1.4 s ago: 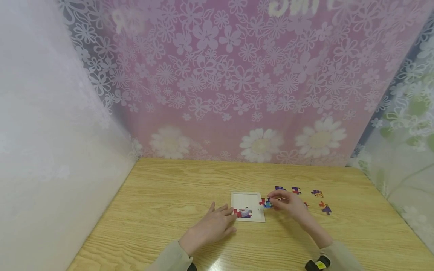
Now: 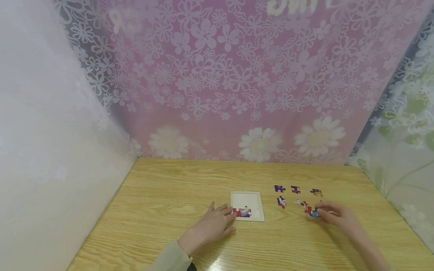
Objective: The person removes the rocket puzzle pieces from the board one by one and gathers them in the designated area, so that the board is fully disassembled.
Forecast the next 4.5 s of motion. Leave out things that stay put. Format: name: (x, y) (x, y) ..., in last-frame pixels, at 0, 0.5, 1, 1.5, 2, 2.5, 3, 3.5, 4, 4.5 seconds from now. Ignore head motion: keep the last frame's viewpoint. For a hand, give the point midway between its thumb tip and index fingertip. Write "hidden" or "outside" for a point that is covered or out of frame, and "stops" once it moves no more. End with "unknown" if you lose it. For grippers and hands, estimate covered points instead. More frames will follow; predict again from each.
red and blue puzzle piece: (312, 212) (328, 219) (329, 222) stops
right hand: (320, 208) (335, 213) (334, 216) (335, 217) (333, 208) (317, 202) (298, 198) (275, 198) (259, 205) (253, 210)

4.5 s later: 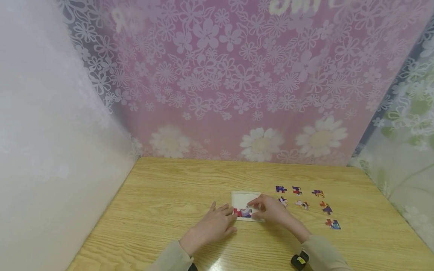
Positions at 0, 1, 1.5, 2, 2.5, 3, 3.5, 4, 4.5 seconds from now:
white and purple puzzle piece: (247, 213) (247, 212) (248, 208) (253, 201) (261, 202) (273, 202) (288, 203) (303, 209) (310, 220)
right hand: (254, 210) (253, 207) (254, 202) (258, 196) (266, 196) (277, 196) (293, 196) (307, 202) (312, 213)

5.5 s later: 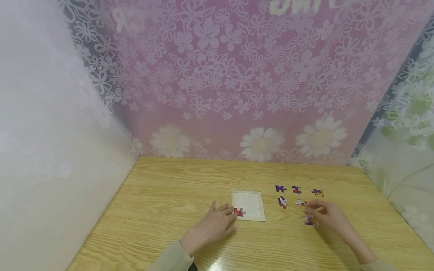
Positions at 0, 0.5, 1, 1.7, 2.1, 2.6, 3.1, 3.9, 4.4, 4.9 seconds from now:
red corner puzzle piece: (239, 212) (239, 212) (239, 212) (239, 212) (239, 212) (239, 212) (239, 211) (239, 211) (243, 199) (250, 196)
right hand: (308, 207) (296, 204) (278, 203) (256, 206) (248, 209) (247, 210) (246, 210) (246, 209) (249, 196) (256, 193)

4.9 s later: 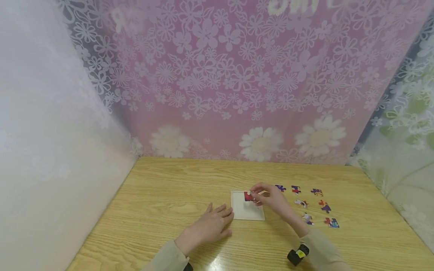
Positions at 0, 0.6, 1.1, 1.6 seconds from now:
red corner puzzle piece: (249, 196) (268, 199) (282, 205) hidden
right hand: (255, 193) (274, 195) (288, 203) unknown

